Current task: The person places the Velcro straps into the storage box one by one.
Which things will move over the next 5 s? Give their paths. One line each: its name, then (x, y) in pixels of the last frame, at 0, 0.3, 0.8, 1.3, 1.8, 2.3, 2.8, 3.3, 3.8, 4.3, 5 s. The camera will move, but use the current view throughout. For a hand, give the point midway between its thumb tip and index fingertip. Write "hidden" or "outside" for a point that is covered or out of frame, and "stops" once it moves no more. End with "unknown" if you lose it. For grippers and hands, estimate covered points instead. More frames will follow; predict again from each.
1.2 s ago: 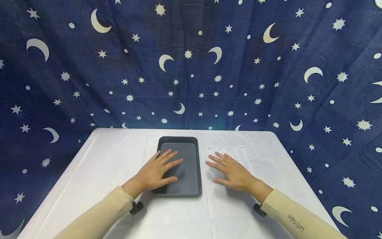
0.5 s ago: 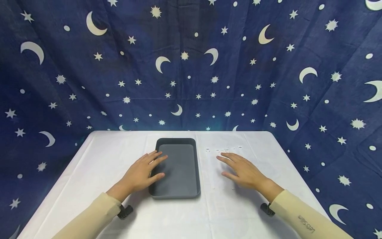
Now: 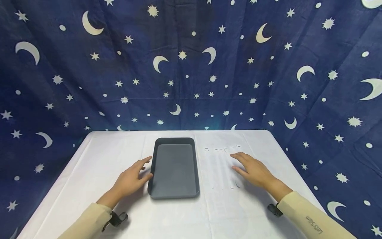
left hand: (152, 166) (150, 171) (152, 177) (152, 179) stops
right hand: (233, 162) (242, 161) (253, 167) (253, 170) (253, 171) (252, 172) (252, 172) (252, 172) (251, 171) (251, 170) (250, 169)

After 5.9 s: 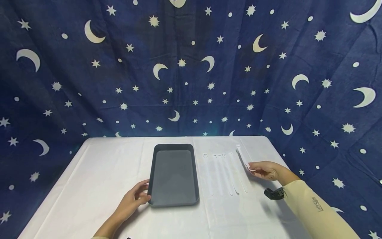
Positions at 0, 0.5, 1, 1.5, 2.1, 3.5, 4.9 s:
right hand: (249, 169) (250, 165) (246, 166) (239, 168) (232, 171) (209, 176) (184, 178)

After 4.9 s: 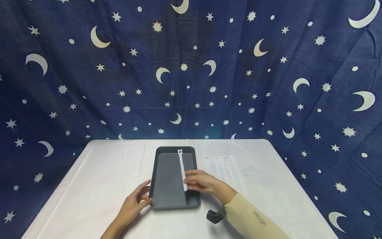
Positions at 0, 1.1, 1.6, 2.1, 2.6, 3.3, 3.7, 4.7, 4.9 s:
right hand: (185, 180) (172, 181) (166, 182) (162, 183) (162, 184) (161, 185) (161, 185) (213, 170) (227, 171)

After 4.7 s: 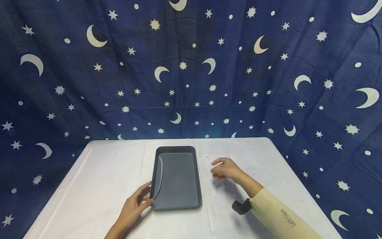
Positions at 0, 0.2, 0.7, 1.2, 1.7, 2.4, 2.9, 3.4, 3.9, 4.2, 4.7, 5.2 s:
right hand: (214, 170) (228, 171) (248, 176) (249, 182) (249, 183) (248, 183) (247, 182) (245, 181) (245, 180) (245, 178) stops

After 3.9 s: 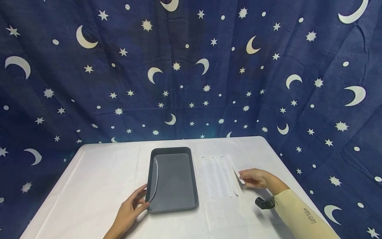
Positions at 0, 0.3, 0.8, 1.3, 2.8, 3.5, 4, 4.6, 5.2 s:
white Velcro strap: (236, 174) (236, 172) (236, 169) (236, 168) (229, 165) (218, 170) (208, 172) (200, 174) (190, 176)
right hand: (240, 179) (241, 177) (242, 176) (242, 175) (234, 174) (223, 179) (213, 180) (204, 183) (194, 186)

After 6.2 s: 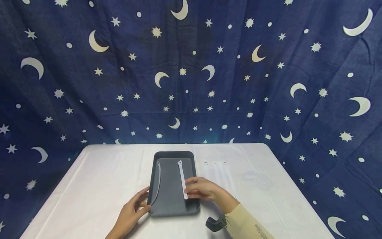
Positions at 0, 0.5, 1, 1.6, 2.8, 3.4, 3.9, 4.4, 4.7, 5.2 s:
white Velcro strap: (183, 179) (175, 179) (170, 181) (167, 180) stops
right hand: (185, 189) (177, 188) (172, 190) (168, 191) (167, 195) (168, 195) (168, 195) (201, 182) (233, 182) (240, 193)

